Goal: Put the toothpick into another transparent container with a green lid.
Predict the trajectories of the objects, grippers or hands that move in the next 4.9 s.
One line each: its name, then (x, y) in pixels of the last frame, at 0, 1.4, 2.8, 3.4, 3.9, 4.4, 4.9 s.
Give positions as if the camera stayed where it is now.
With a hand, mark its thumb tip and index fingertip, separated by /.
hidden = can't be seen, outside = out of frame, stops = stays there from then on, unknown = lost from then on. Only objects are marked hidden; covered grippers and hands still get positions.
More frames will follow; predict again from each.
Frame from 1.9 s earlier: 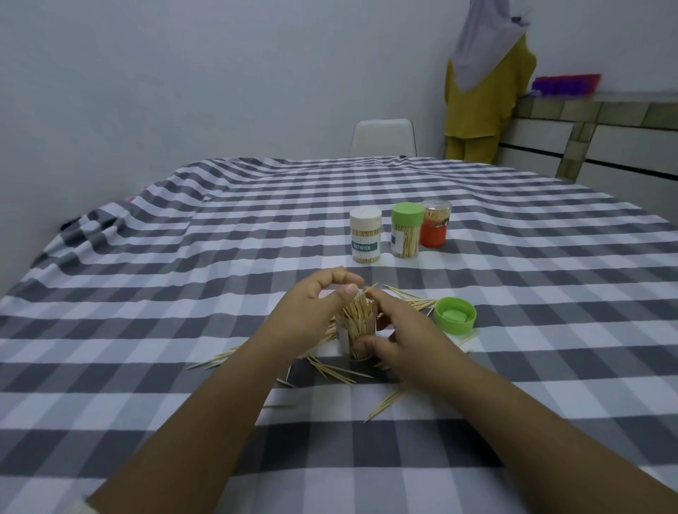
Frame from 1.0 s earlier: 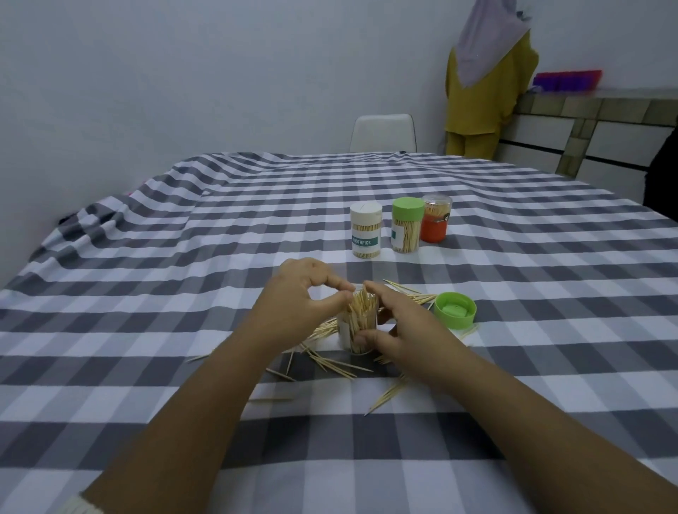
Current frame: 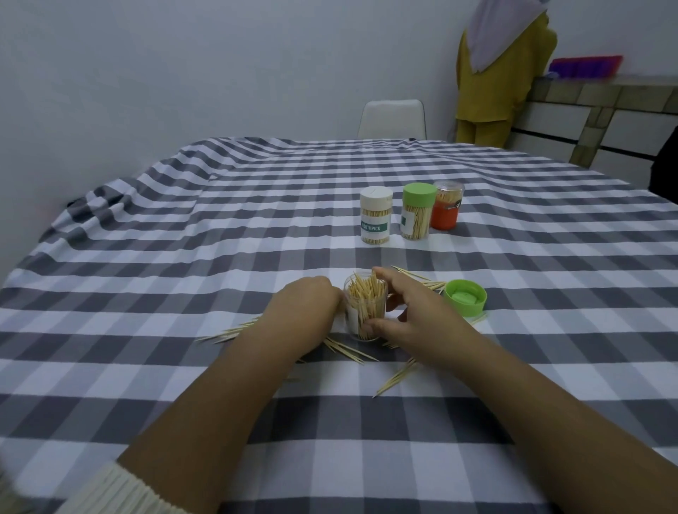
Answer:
small bunch of wooden toothpicks: (232, 332) (232, 332) (232, 332) (257, 329) (305, 316) (315, 289) (326, 260)
left hand: (326, 305)/(331, 298) (367, 262)/(377, 265) (290, 296)/(304, 283) (254, 319)/(274, 312) (336, 324)/(318, 311) (301, 325)/(310, 302) (314, 258)/(327, 259)

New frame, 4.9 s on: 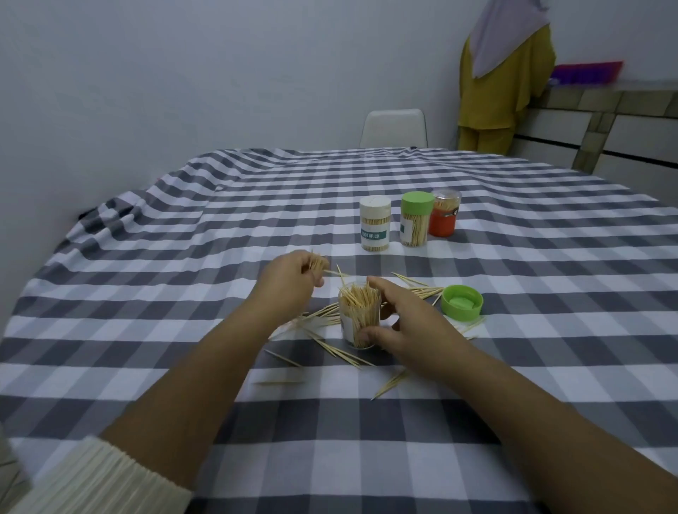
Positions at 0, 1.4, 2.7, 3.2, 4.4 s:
open transparent toothpick container: (360, 316) (361, 315) (379, 309) (386, 308) (403, 303)
bunch of wooden toothpicks: (323, 314) (323, 314) (338, 315) (347, 313) (370, 306)
left hand: (315, 266)/(327, 266) (333, 273)/(338, 258) (319, 319)/(333, 305) (351, 324)/(349, 298) (375, 322)/(381, 287)
right hand: (357, 327)/(361, 268) (357, 326)/(361, 269) (377, 319)/(380, 264) (385, 319)/(385, 265) (403, 314)/(404, 261)

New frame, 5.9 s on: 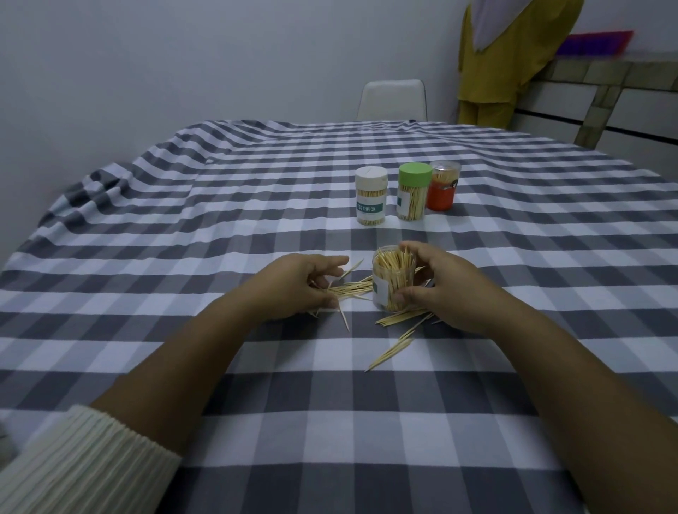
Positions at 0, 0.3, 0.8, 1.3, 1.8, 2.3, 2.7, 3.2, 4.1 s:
bunch of wooden toothpicks: (343, 288) (334, 289) (330, 290) (334, 273) (332, 238) (355, 219) (370, 248) (380, 255) hidden
left hand: (339, 300)/(350, 254) (326, 302)/(329, 273) (319, 299)/(337, 270) (316, 283)/(328, 251) (334, 239)/(350, 237) (357, 209)/(369, 208) (380, 240)/(389, 229) (371, 220)/(379, 217) (387, 236)/(395, 215)

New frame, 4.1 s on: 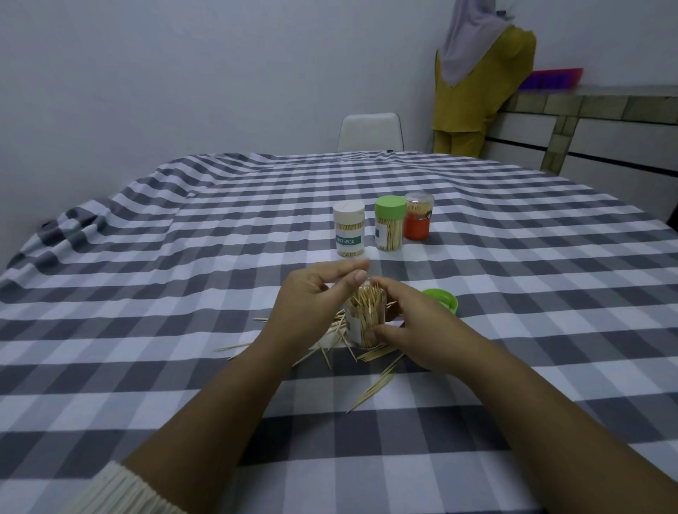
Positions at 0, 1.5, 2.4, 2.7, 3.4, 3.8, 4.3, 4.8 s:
open transparent toothpick container: (366, 316) (386, 317) (378, 319) (376, 318) (362, 322) stops
bunch of wooden toothpicks: (335, 332) (347, 309) (333, 326) (328, 308) (317, 257) (338, 256) (321, 244) (343, 275)
left hand: (363, 272)/(371, 252) (367, 314)/(345, 288) (326, 323)/(338, 316) (325, 320)/(327, 311) (315, 249)/(314, 232) (337, 250)/(340, 229) (314, 235)/(316, 218) (346, 260)/(347, 242)
right hand: (364, 326)/(362, 272) (389, 331)/(381, 283) (381, 331)/(374, 281) (378, 331)/(374, 281) (360, 333)/(357, 280) stops

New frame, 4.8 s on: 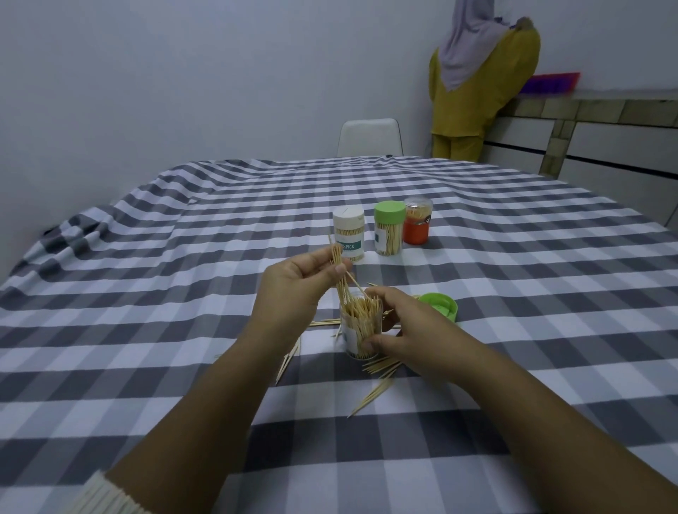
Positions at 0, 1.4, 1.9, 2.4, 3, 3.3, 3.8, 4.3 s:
open transparent toothpick container: (362, 326) (361, 328) (360, 327) (373, 325) (383, 323) (383, 323) (387, 327) (380, 324)
small bunch of wooden toothpicks: (288, 360) (286, 336) (279, 340) (288, 329) (333, 324) (333, 324) (351, 323) hidden
left hand: (346, 266)/(347, 247) (278, 356)/(284, 332) (275, 358)/(274, 346) (290, 328)/(299, 322) (288, 354)/(285, 336) (292, 326)/(300, 325) (365, 335)/(359, 318) (340, 335)/(341, 312)
right hand: (358, 338)/(356, 285) (359, 339)/(357, 284) (361, 340)/(358, 285) (374, 339)/(368, 286) (386, 338)/(377, 290) (386, 337)/(378, 290) (391, 343)/(379, 292) (383, 339)/(376, 288)

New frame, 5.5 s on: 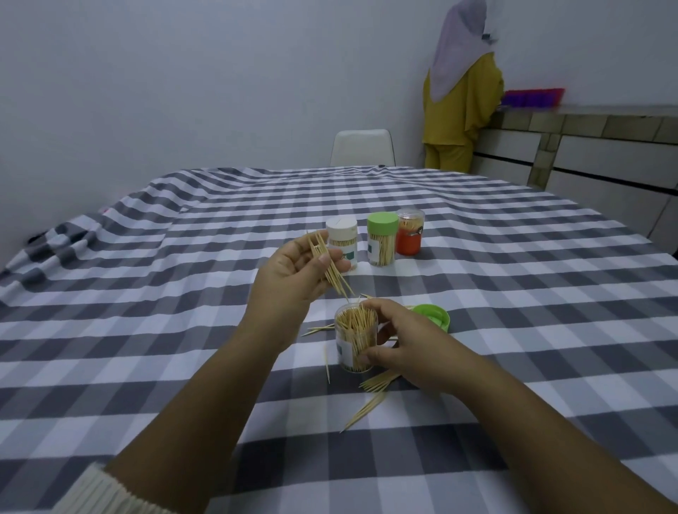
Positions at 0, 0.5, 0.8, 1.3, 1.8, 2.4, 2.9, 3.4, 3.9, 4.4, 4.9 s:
open transparent toothpick container: (357, 338) (357, 340) (357, 340) (357, 340) (357, 340) (357, 340) (338, 337) (323, 330) stops
small bunch of wooden toothpicks: (331, 267) (353, 304) (355, 315) hidden hidden hidden hidden hidden hidden hidden hidden
bunch of wooden toothpicks: hidden hidden hidden hidden hidden hidden (385, 307) (372, 312) (368, 316) (362, 329) (365, 339)
left hand: (325, 252)/(331, 231) (358, 300)/(368, 290) (349, 281)/(360, 288) (340, 307)/(331, 313) (334, 289)/(332, 298) (371, 300)/(368, 282) (313, 320)/(322, 300) (329, 321)/(323, 279) stops
right hand: (357, 350)/(352, 299) (356, 351)/(352, 307) (355, 350)/(352, 307) (356, 349)/(353, 301) (356, 349)/(352, 303) (357, 349)/(352, 306) (339, 353)/(331, 315) (394, 315)/(374, 283) (383, 305)/(376, 313) (367, 312)/(341, 312) (375, 342)/(365, 336)

